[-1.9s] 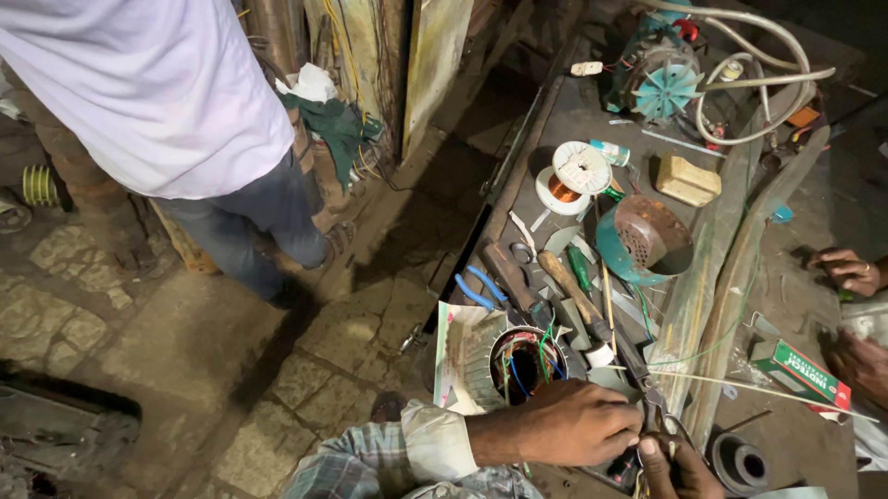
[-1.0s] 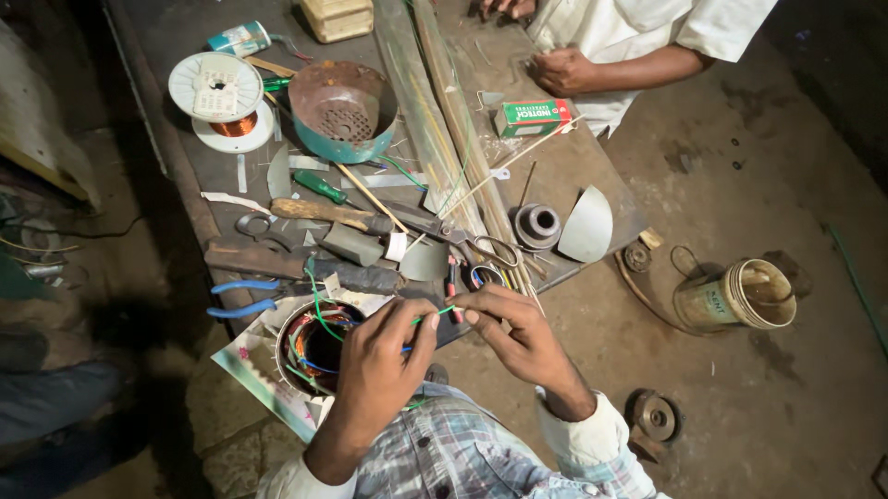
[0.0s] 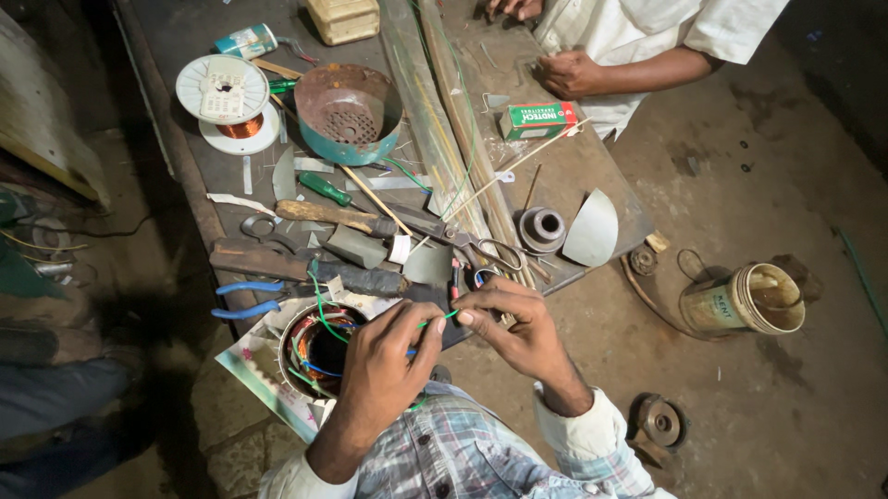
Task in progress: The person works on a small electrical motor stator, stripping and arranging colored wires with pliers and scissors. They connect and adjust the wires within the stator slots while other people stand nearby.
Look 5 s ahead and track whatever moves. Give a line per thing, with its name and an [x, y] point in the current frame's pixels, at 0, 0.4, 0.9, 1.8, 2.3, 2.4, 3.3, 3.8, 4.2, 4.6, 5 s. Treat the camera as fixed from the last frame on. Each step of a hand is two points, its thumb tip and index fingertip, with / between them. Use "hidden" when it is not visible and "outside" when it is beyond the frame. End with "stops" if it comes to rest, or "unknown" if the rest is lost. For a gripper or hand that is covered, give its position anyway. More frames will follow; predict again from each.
green lead wire with pale sleeve: [441, 317] [438, 318] [437, 315] [425, 321] [420, 318] [420, 318] [435, 314] [423, 303] [427, 308] [418, 324] [430, 325]
left hand: [440, 324]/[437, 315] [443, 322]/[440, 312] [430, 324]/[428, 314] [415, 330]/[412, 318] [410, 330]/[409, 322] [408, 331]/[408, 321] [421, 324]/[424, 316] [399, 319]/[396, 309] [416, 324]/[406, 305] [289, 354]/[297, 275] [433, 344]/[430, 304]
right hand: [464, 317]/[459, 303] [457, 322]/[454, 307] [463, 314]/[466, 304] [443, 325]/[444, 314] [464, 317]/[462, 295] [472, 308]/[473, 296] [486, 299]/[496, 292] [501, 286]/[511, 280] [497, 293]/[503, 287] [480, 321]/[492, 316] [472, 326]/[487, 322]

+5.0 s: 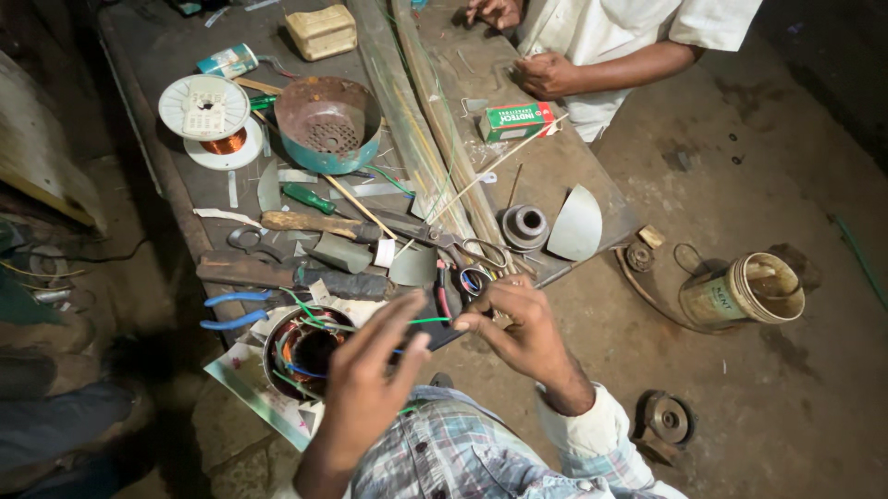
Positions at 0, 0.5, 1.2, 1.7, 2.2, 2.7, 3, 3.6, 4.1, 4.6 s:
motor stator with copper windings: [309, 353] [309, 353] [309, 353] [309, 353] [309, 353] [309, 353] [309, 353] [330, 355] [327, 356] [322, 354]
green lead wire with pale sleeve: [413, 322] [423, 328] [370, 331] [363, 329] [352, 322] [357, 317] [348, 316] [356, 316] [355, 318] [347, 317]
left hand: [417, 340]/[413, 300] [405, 350]/[420, 316] [427, 404]/[427, 369] [346, 367]/[343, 349] [321, 386]/[314, 372] [312, 389]/[303, 376] [279, 352]/[270, 336] [305, 307]/[301, 301] [302, 308]/[298, 305] [298, 306]/[296, 292]
right hand: [458, 321]/[473, 317] [456, 327]/[468, 320] [488, 320]/[487, 291] [413, 338]/[408, 322] [393, 334]/[398, 325] [394, 325]/[394, 314] [380, 329]/[378, 314] [380, 327]/[376, 315] [374, 328]/[373, 316] [393, 333]/[392, 310]

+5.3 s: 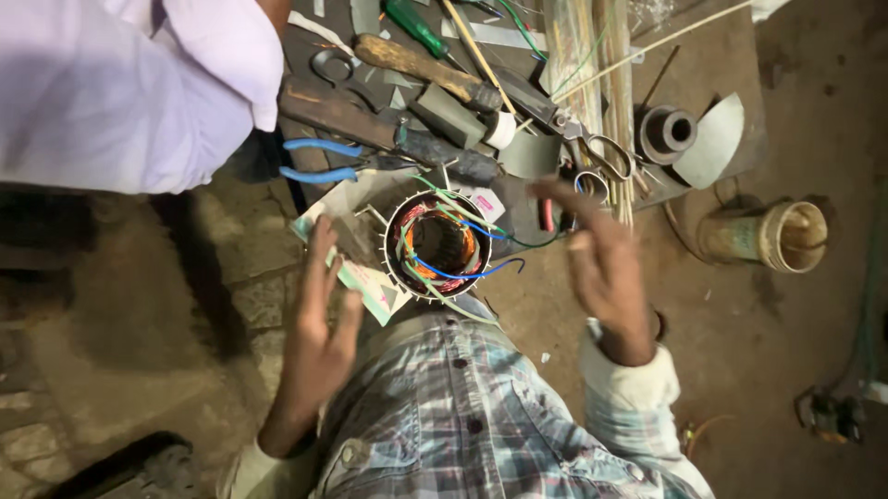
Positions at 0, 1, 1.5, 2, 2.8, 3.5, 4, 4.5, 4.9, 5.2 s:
motor stator with copper windings: [436, 244] [423, 221] [420, 232] [419, 230] [409, 215] stops
left hand: [357, 287]/[322, 226] [349, 241]/[358, 172] [367, 299]/[345, 234] [346, 286]/[332, 226] [326, 232]/[319, 183] [357, 208]/[366, 163] [360, 209]/[371, 167] [362, 211]/[373, 168] stops
right hand: [578, 228]/[552, 191] [546, 319]/[580, 219] outside/[812, 486] outside outside [881, 265]/[854, 190] [870, 261]/[847, 187] [866, 255]/[840, 182] [865, 234]/[837, 160] [850, 131]/[801, 63]

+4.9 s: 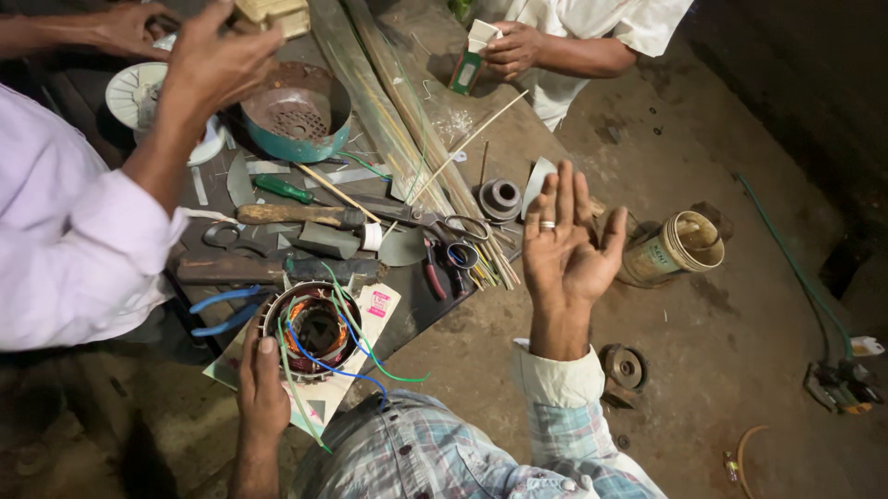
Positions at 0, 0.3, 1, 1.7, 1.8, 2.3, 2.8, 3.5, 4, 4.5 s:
motor stator with copper windings: [314, 330] [314, 330] [315, 330] [313, 332] [310, 334] [304, 337] [291, 341] stops
left hand: [265, 340]/[272, 304] [265, 339]/[274, 306] [269, 338]/[276, 304] [262, 343]/[273, 305] [261, 343]/[275, 307] [255, 348]/[268, 311] [242, 354]/[250, 321] [233, 347]/[244, 311] stops
right hand: [625, 209]/[579, 172] [579, 153]/[531, 127] [562, 117]/[522, 101] [547, 133]/[511, 118] [547, 134]/[512, 120] [536, 147]/[502, 134] [542, 152]/[508, 139] [552, 154]/[520, 143] [557, 154]/[521, 142] [565, 159]/[532, 136]

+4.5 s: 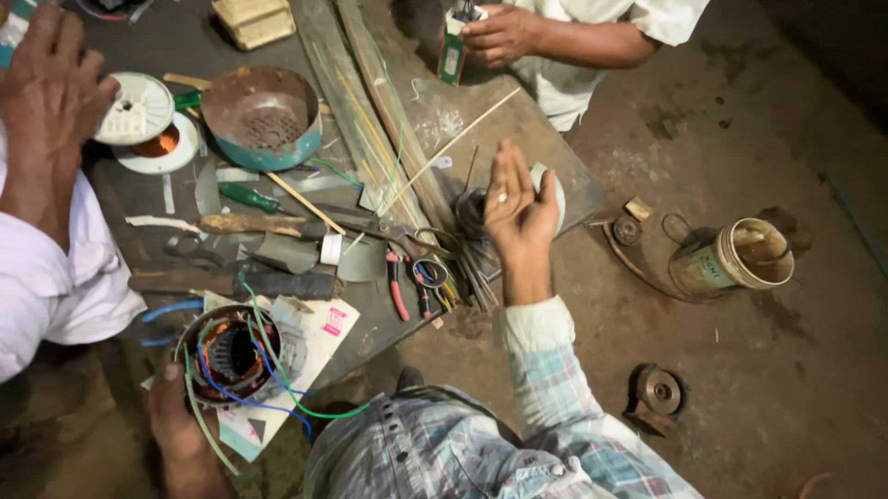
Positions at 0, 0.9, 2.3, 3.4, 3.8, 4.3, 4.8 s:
motor stator with copper windings: [230, 355] [248, 354] [247, 356] [243, 362] [258, 365] [232, 377] [215, 380]
left hand: [168, 361]/[188, 324] [172, 378]/[211, 318] [165, 426]/[165, 388] [209, 296]/[252, 295] [194, 333]/[227, 332] [156, 434]/[174, 383] [103, 427]/[137, 411]
right hand: [553, 165]/[514, 139] [408, 295]/[359, 301] [350, 347]/[347, 324] [245, 491]/[270, 430] [327, 445]/[313, 405] [339, 386]/[316, 378] [348, 340]/[341, 347]

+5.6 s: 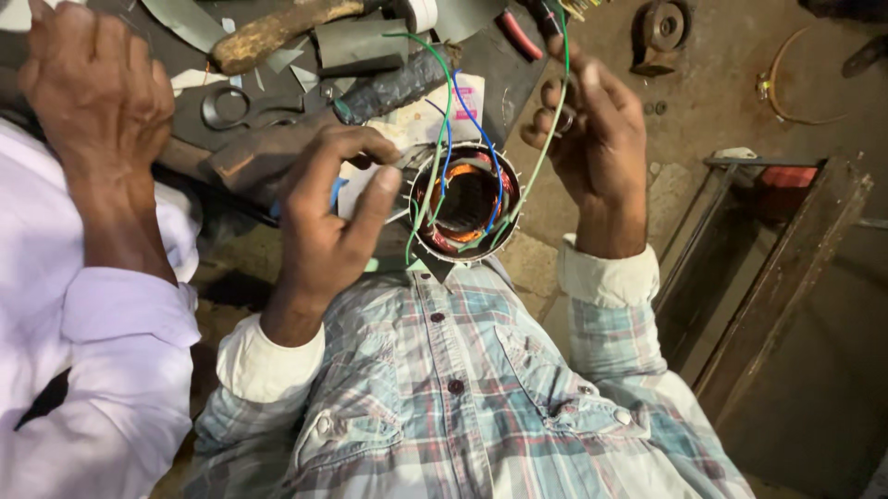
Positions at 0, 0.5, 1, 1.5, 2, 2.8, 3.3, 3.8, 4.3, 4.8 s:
green lead wire with pale sleeve: [552, 128] [496, 56] [479, 83] [492, 89] [495, 118] [493, 169] [455, 168] [429, 157] [459, 164] [402, 149]
left hand: [389, 168]/[380, 153] [384, 73]/outside [435, 53]/[421, 21] [454, 123]/[450, 91] [440, 116]/[456, 121] [459, 153]/[446, 136] [419, 147]/[428, 154] [399, 165]/[411, 145] [385, 147]/[390, 138] [321, 98]/[313, 83]
right hand: [595, 68]/[554, 46] [529, 89]/[505, 83] [510, 123]/[516, 76] [544, 91]/[552, 87] [523, 125]/[538, 111] [526, 184]/[541, 163] [485, 178]/[487, 148] [459, 170]/[459, 140] [527, 174]/[516, 150] [488, 184]/[474, 154]

